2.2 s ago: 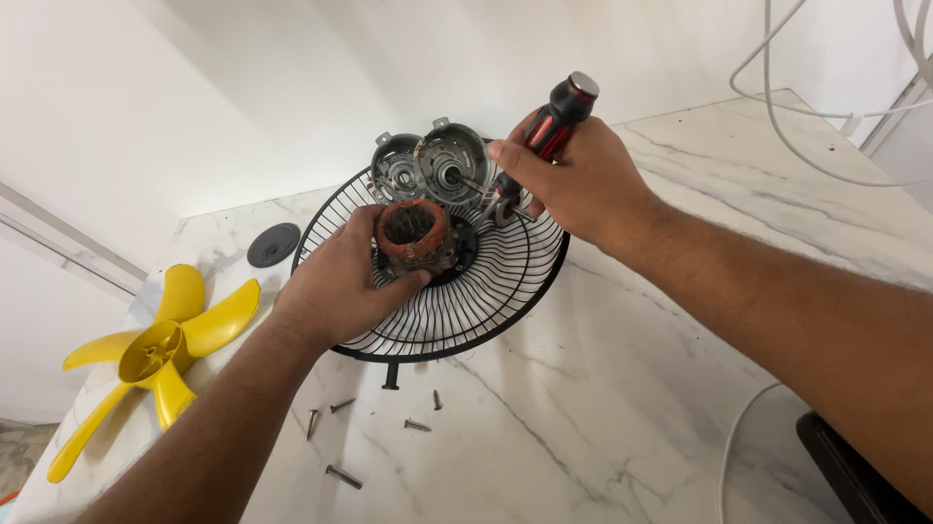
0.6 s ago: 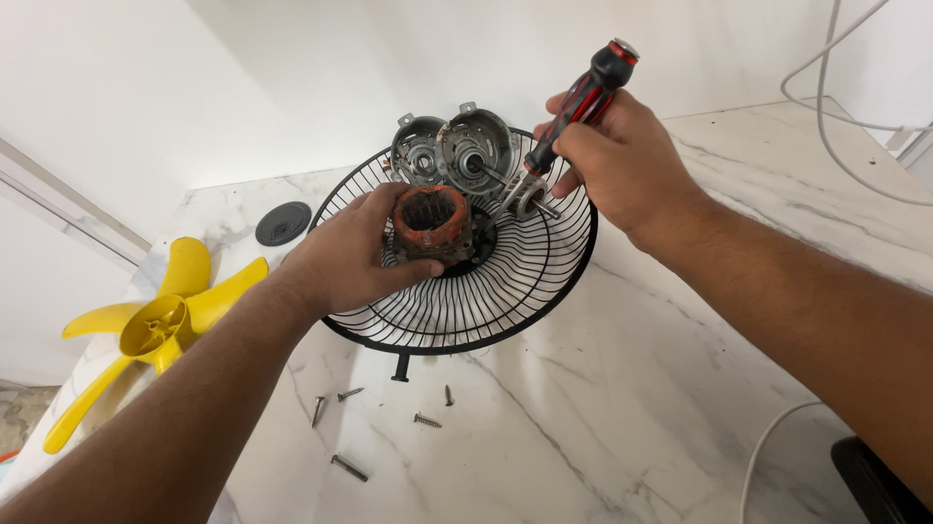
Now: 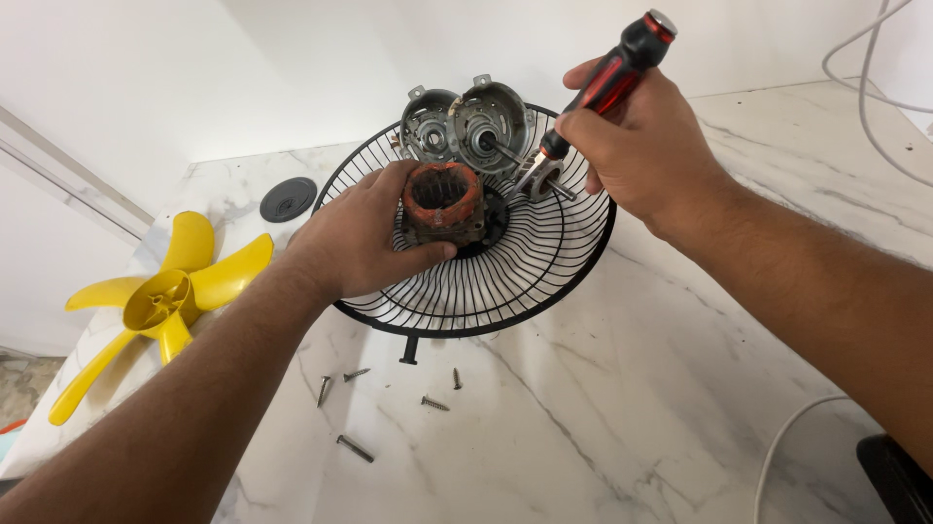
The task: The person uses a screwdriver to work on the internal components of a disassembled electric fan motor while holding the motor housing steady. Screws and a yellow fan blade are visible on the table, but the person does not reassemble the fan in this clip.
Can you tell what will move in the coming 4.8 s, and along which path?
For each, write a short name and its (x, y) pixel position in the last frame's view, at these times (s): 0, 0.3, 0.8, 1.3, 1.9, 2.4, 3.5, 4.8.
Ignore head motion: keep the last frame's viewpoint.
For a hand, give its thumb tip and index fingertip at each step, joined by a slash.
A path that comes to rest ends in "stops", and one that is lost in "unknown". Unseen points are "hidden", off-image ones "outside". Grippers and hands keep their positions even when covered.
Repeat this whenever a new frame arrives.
right hand: (564, 121)/(574, 89) (571, 116)/(568, 96) (575, 119)/(589, 72) (567, 121)/(601, 74) (565, 115)/(597, 60) (542, 122)/(602, 64) (555, 88)/(604, 85) (568, 119)/(600, 81)

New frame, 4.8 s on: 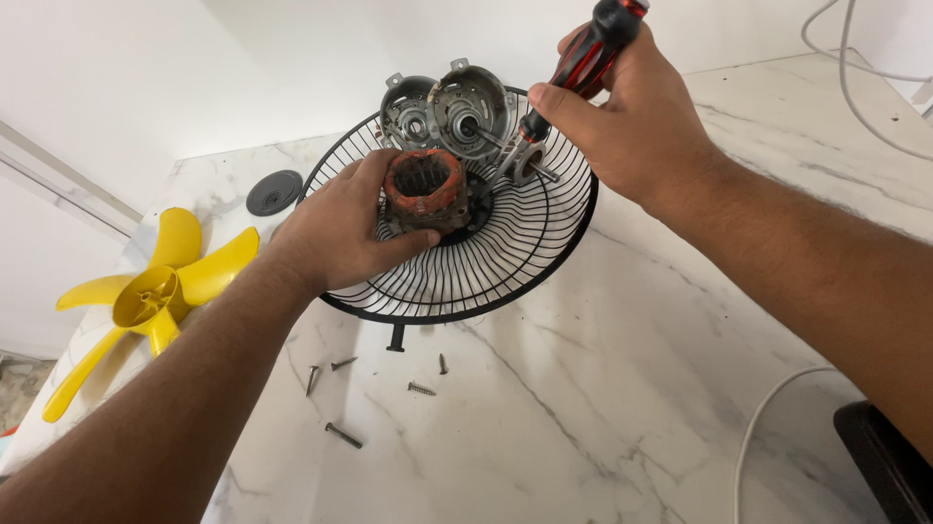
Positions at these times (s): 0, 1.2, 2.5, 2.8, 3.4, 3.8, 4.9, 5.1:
red and black screwdriver: (563, 87) (583, 93) (586, 97) (566, 90) (579, 92) (582, 95) (568, 86) (563, 88)
right hand: (547, 100)/(578, 59) (550, 87)/(576, 85) (572, 80)/(597, 97) (555, 84)/(569, 62) (559, 78)/(584, 69) (549, 78)/(593, 52) (557, 80)/(602, 28) (571, 88)/(601, 23)

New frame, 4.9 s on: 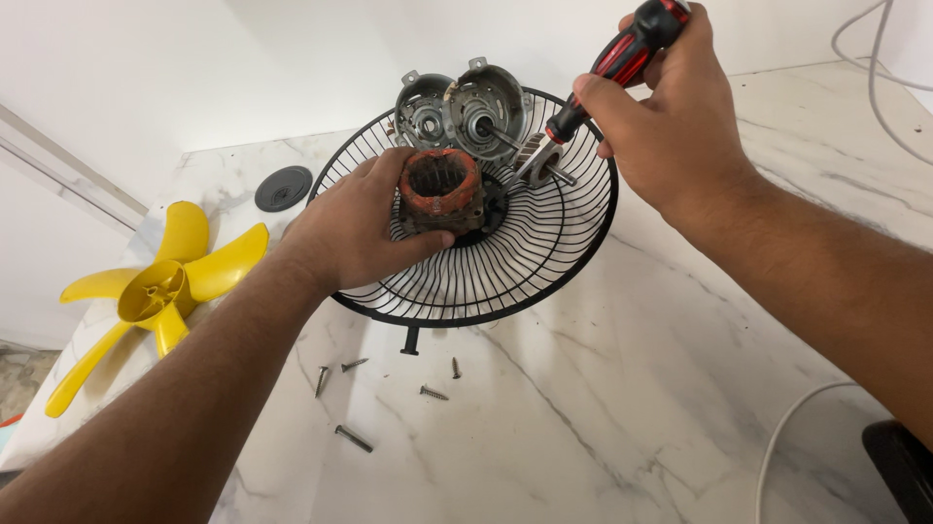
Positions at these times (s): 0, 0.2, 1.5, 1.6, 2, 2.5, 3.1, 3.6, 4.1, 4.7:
left hand: (442, 246)/(411, 160) (446, 244)/(405, 148) (450, 243)/(400, 131) (450, 244)/(401, 128) (447, 248)/(412, 163) (445, 247)/(409, 160) (442, 255)/(408, 166) (442, 251)/(407, 166) (442, 254)/(408, 169) (440, 250)/(408, 138)
right hand: (585, 84)/(632, 33) (599, 93)/(631, 28) (607, 103)/(647, 53) (579, 89)/(650, 31) (586, 85)/(636, 58) (613, 75)/(637, 38) (587, 87)/(633, 58) (593, 89)/(639, 55) (584, 84)/(630, 39) (578, 80)/(623, 38)

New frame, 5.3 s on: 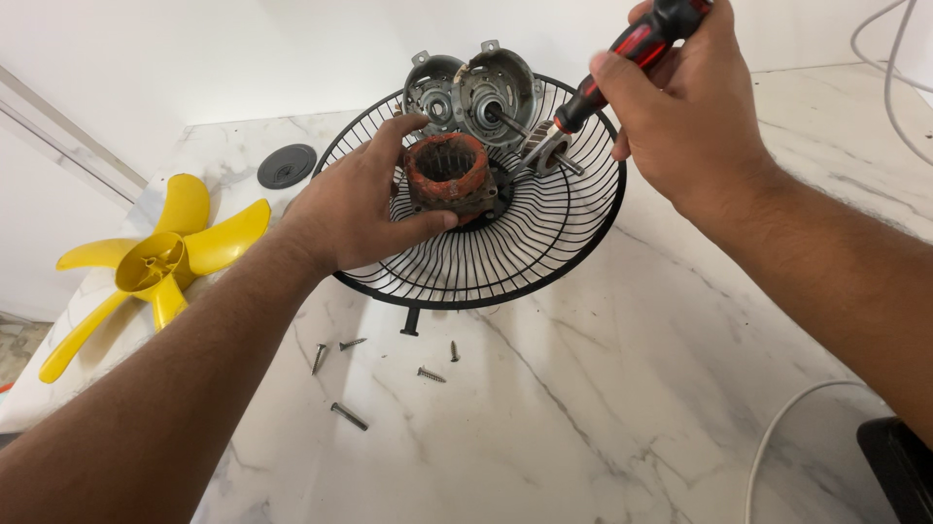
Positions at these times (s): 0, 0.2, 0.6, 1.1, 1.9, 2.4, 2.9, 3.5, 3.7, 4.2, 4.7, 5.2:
red and black screwdriver: (608, 80) (612, 78) (611, 75) (607, 78) (610, 77) (612, 78) (606, 79) (590, 88) (584, 84) (585, 85) (590, 86) (600, 83)
motor stator with copper windings: (448, 175) (450, 174) (448, 174) (448, 174) (450, 174) (453, 174) (439, 160) stops
left hand: (446, 228)/(413, 119) (448, 225)/(415, 124) (449, 225)/(422, 143) (449, 224)/(420, 143) (452, 224)/(412, 158) (454, 231)/(410, 161) (443, 215)/(395, 139) (442, 211)/(391, 137) (445, 210)/(392, 136) (445, 210)/(392, 141) (446, 214)/(397, 135) (447, 212)/(396, 129)
right hand: (604, 66)/(644, 24) (608, 62)/(658, 31) (605, 76)/(659, 33) (618, 64)/(643, 19) (614, 70)/(642, 5) (603, 73)/(654, 26) (622, 42)/(629, 52) (617, 28)/(614, 70) (610, 34)/(611, 71) (610, 35)/(608, 68) (618, 42)/(605, 47) (618, 52)/(637, 50)

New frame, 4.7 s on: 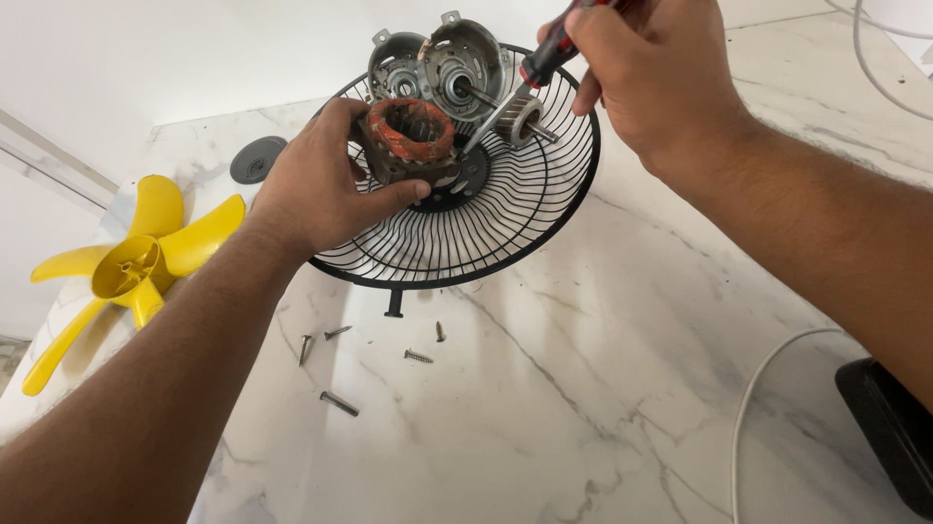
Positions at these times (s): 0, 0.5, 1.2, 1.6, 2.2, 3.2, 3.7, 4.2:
red and black screwdriver: (551, 52) (563, 49) (572, 39) (572, 42) (560, 23) (567, 34) (569, 25) (570, 35)
right hand: (575, 3)/(563, 10) (578, 15)/(598, 12) (578, 11)/outside (590, 7)/outside (569, 16)/outside outside outside (571, 6)/outside

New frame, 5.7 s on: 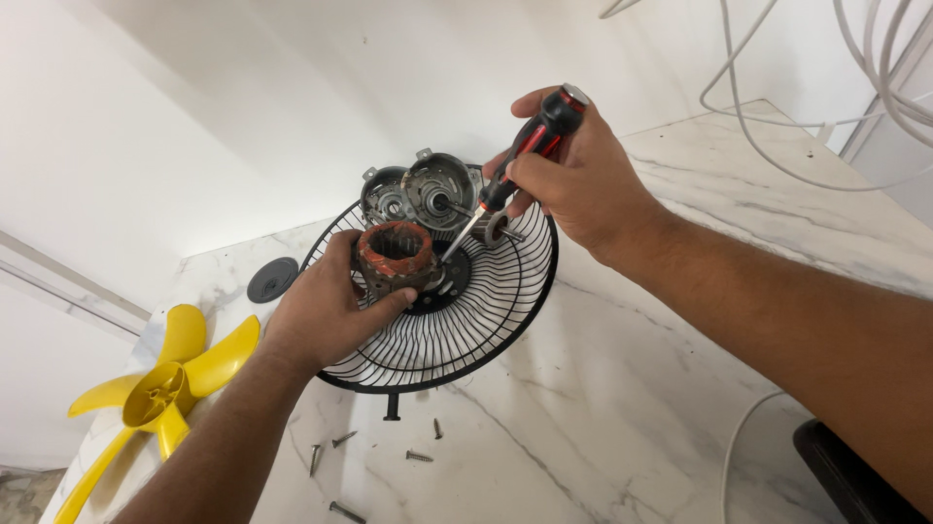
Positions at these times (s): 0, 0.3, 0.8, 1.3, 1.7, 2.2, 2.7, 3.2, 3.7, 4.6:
right hand: (513, 162)/(516, 114) (513, 157)/(520, 111) (511, 155)/(530, 124) (497, 162)/(526, 147) (497, 162)/(527, 152) (492, 161)/(516, 185) (500, 157)/(514, 166) (496, 164)/(501, 146) (519, 178)/(518, 139) (504, 173)/(514, 137)

